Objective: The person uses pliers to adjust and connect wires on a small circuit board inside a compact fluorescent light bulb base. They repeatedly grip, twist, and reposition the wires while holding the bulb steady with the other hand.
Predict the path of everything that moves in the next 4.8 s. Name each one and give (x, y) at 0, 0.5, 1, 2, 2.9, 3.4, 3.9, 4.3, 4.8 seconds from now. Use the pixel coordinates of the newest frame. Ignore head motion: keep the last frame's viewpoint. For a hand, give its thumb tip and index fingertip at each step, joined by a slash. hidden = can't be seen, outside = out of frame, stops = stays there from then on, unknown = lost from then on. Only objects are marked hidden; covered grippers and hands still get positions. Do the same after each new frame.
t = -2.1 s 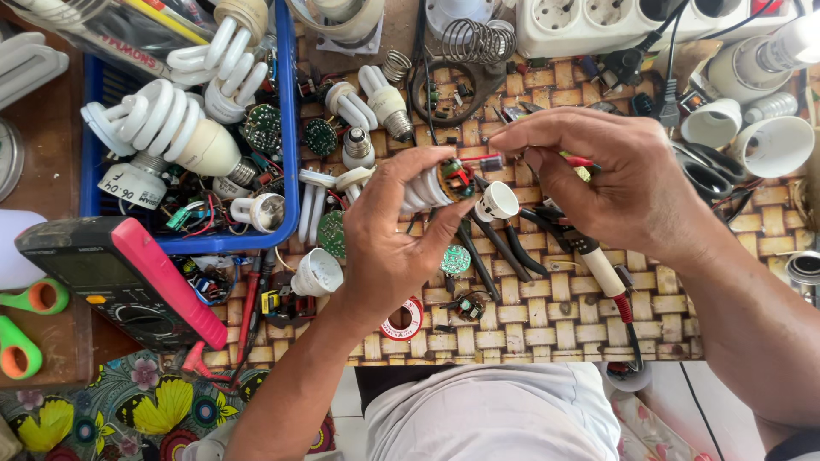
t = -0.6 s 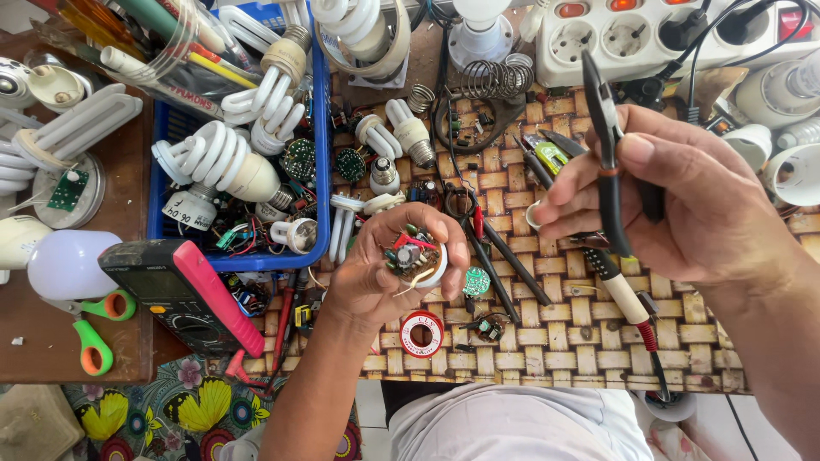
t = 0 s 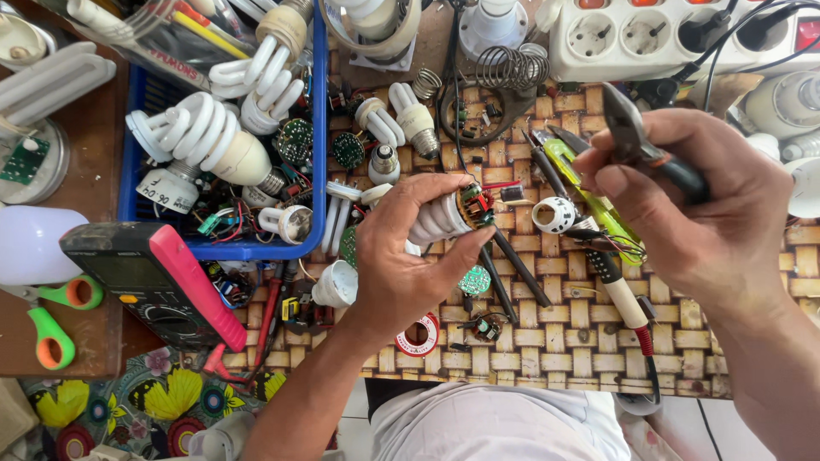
small white spiral CFL bulb: (436, 219) (451, 215) (497, 199) (492, 205) (490, 203) (474, 191) (492, 204) stops
round circuit board with capacitor and wires: (477, 205) (484, 194) (523, 184) (509, 189) (510, 184) (498, 176) (510, 188) stops
black-handled needle-nose pliers: (644, 150) (576, 206) (614, 195) (604, 189) (575, 205) (689, 202) (573, 187) (571, 199) (572, 208)
left hand: (488, 233)/(461, 184) (496, 215)/(464, 181) (530, 204)/(504, 169) (512, 206)/(492, 172) (512, 208)/(497, 170) (505, 196)/(482, 164) (512, 205)/(495, 172) stops
right hand: (600, 172)/(614, 145) (538, 208)/(546, 190) (581, 192)/(592, 177) (593, 202)/(623, 196) (566, 205)/(602, 213) (663, 184)/(666, 211) (562, 193)/(582, 191) (556, 203)/(598, 217) (560, 215)/(600, 225)

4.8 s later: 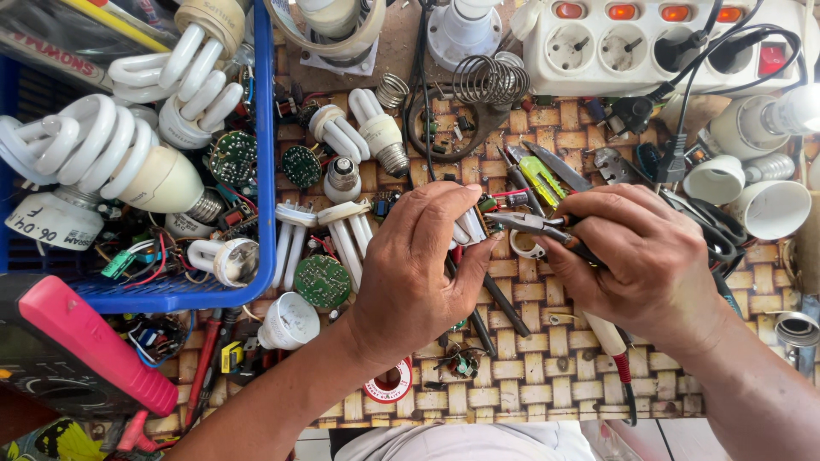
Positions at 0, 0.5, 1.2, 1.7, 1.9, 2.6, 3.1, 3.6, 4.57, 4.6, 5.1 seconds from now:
small white spiral CFL bulb: (466, 227) (464, 228) (442, 227) (445, 226) (447, 227) (451, 225) (432, 217) (440, 222) (440, 225) (437, 225) (437, 215)
round circuit board with capacitor and wires: (489, 207) (488, 210) (474, 206) (476, 204) (478, 205) (480, 199) (462, 191) (470, 199) (475, 204) stops
black-handled needle-nose pliers: (556, 232) (556, 233) (559, 229) (550, 235) (548, 236) (555, 232) (570, 215) (555, 227) (689, 193) (660, 200) (512, 262)
left hand: (493, 233)/(477, 192) (492, 233)/(473, 197) (485, 229)/(452, 189) (485, 233)/(456, 187) (485, 233)/(458, 190) (493, 230)/(461, 188) (476, 216)/(442, 179) (480, 224)/(449, 183) (487, 229)/(452, 184) (487, 230)/(451, 182) (483, 227)/(462, 176)
right hand: (543, 240)/(583, 249) (540, 240)/(577, 249) (548, 233)/(569, 229) (539, 236)/(560, 232) (540, 244)/(581, 253) (547, 233)/(565, 250) (553, 216)/(576, 220) (542, 230)/(564, 231) (640, 190)/(651, 212) (616, 194)/(640, 221) (499, 285)/(524, 265)

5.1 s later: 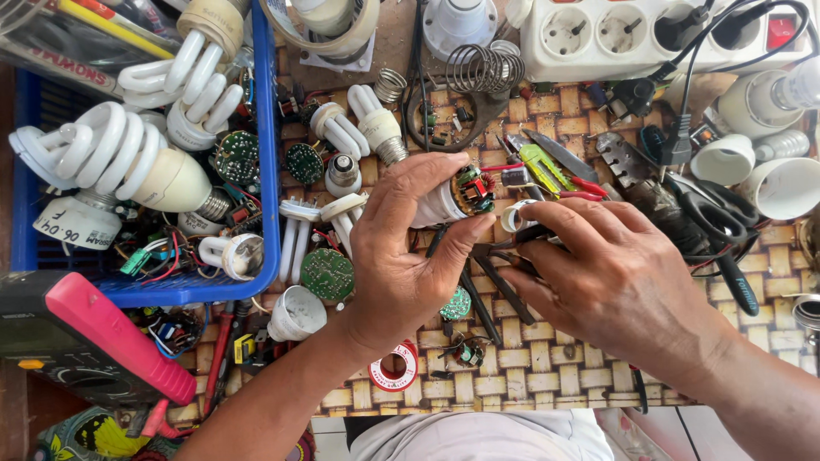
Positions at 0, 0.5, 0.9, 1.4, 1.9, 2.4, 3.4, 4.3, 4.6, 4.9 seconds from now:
small white spiral CFL bulb: (436, 204) (481, 229) (484, 232) (462, 237) (484, 271) (484, 278) stops
round circuit board with capacitor and wires: (474, 190) (530, 226) (558, 241) (522, 277) (537, 277) stops
black-handled needle-nose pliers: (515, 248) (567, 241) stops
left hand: (482, 213)/(458, 164) (528, 259)/(515, 197) (479, 232)/(497, 206) (456, 196)/(485, 219) (486, 214)/(497, 261) (487, 215)/(495, 265) (495, 217)/(503, 280) (495, 218)/(494, 285) (491, 215)/(505, 270) (488, 216)/(502, 270)
right hand: (503, 272)/(528, 252) (547, 240)/(550, 210) (558, 251)/(563, 224) (517, 325)/(526, 261) (530, 273)/(520, 243) (510, 273)/(516, 257) (506, 251)/(507, 261) (531, 290)/(504, 254) (528, 289)/(503, 254) (545, 255)/(521, 226)

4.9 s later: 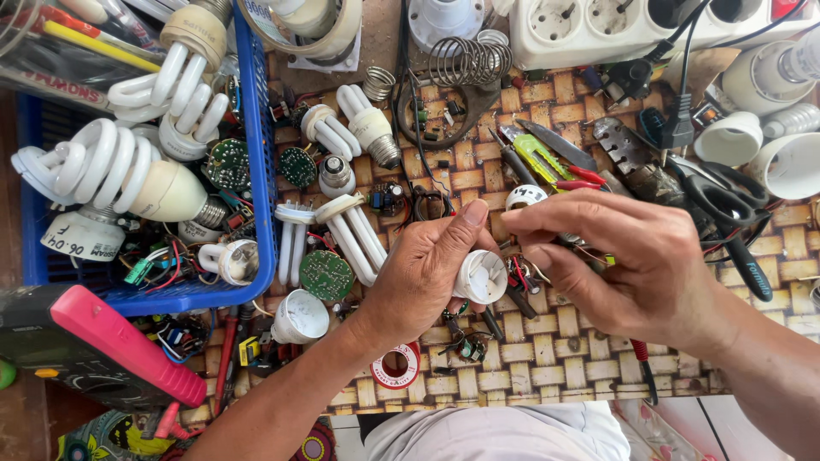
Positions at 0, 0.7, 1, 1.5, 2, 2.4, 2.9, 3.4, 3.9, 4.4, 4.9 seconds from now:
small white spiral CFL bulb: (478, 277) (483, 250) (491, 264) (474, 240) stops
round circuit board with capacitor and wires: (523, 274) (523, 274) (523, 274) (523, 274) (574, 258) (540, 248) (539, 240) (524, 237) stops
left hand: (479, 213)/(498, 267) (489, 261)/(524, 235) (504, 278)/(527, 256) (483, 258)/(512, 226) (494, 275)/(514, 217) (520, 284)/(525, 215) (526, 282)/(524, 207) (527, 280)/(523, 204) (527, 274)/(518, 204) (528, 267)/(517, 201) (527, 263)/(513, 201)
right hand: (535, 252)/(511, 223) (569, 223)/(551, 211) (530, 257)/(521, 203) (561, 329)/(535, 256) (584, 263)/(583, 243) (563, 266)/(576, 226) (558, 252)/(585, 234) (546, 260)/(573, 236) (544, 251)/(570, 231) stops

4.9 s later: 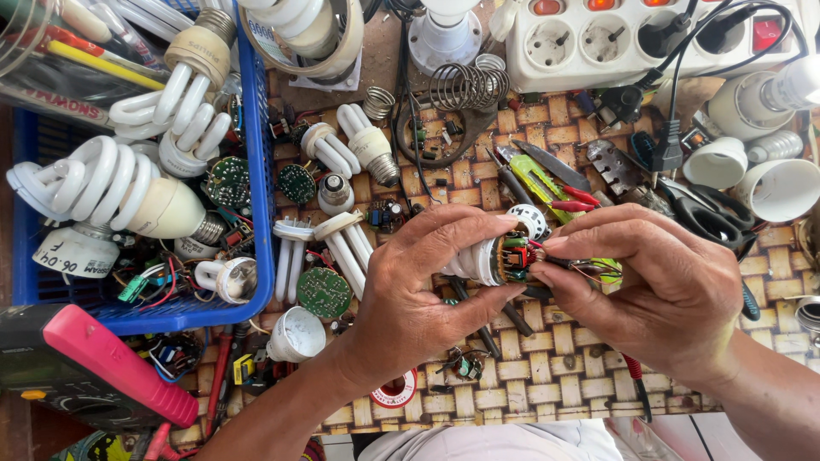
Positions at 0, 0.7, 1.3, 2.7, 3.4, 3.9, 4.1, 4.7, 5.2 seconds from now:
small white spiral CFL bulb: (471, 260) (470, 258) (469, 265) (401, 344) (426, 332) (428, 303) (431, 309) (439, 306) (469, 230)
round circuit board with capacitor and wires: (515, 256) (514, 251) (522, 261) (445, 338) (464, 324) (456, 285) (449, 288) (452, 289) (487, 209)
black-handled needle-nose pliers: (534, 289) (534, 289) (534, 289) (534, 289) (536, 247) (664, 223) (618, 238) (546, 297) (577, 220)
left hand: (519, 284)/(506, 224) (518, 279)/(502, 219) (524, 289)/(507, 227) (463, 366)/(432, 306) (487, 355)/(459, 296) (469, 309)/(436, 264) (456, 306)/(430, 271) (453, 300)/(437, 271) (483, 223)/(467, 188)
right hand: (537, 270)/(561, 249) (534, 268)/(554, 243) (545, 277)/(564, 253) (548, 294)/(545, 266) (549, 274)/(546, 259) (685, 259)/(653, 215) (640, 272)/(630, 269) (540, 308)/(560, 298) (574, 235)/(588, 223)

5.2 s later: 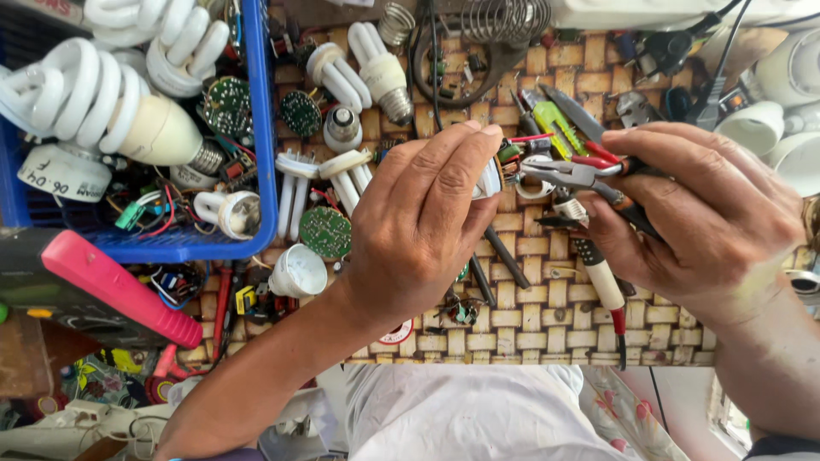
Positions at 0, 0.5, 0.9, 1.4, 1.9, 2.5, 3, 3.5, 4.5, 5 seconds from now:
small white spiral CFL bulb: (486, 181) (461, 183) (467, 187) (479, 193) (478, 190) (479, 191) (482, 193) stops
round circuit board with capacitor and wires: (509, 160) (492, 172) (497, 177) (498, 179) (497, 176) (498, 177) (499, 180) (499, 178) (507, 171) (506, 181)
black-handled needle-nose pliers: (600, 179) (587, 193) (587, 194) (569, 200) (569, 201) (569, 197) (570, 204) (571, 212) (582, 216) (574, 202)
left hand: (501, 174)/(490, 135) (492, 193)/(473, 143) (494, 193)/(482, 148) (488, 200)/(484, 156) (485, 192)/(482, 152) (485, 192)/(483, 155) (490, 195)/(484, 155) (484, 201)/(486, 159) (483, 190)/(493, 158) (490, 190)/(494, 159)
right hand: (594, 196)/(608, 183) (583, 204)/(596, 198) (584, 206)/(594, 196) (569, 213)/(582, 204) (567, 212)/(575, 202) (564, 210)/(577, 204) (568, 213)/(596, 230) (572, 225)/(599, 233) (570, 229)/(587, 248) (570, 211)/(600, 231)

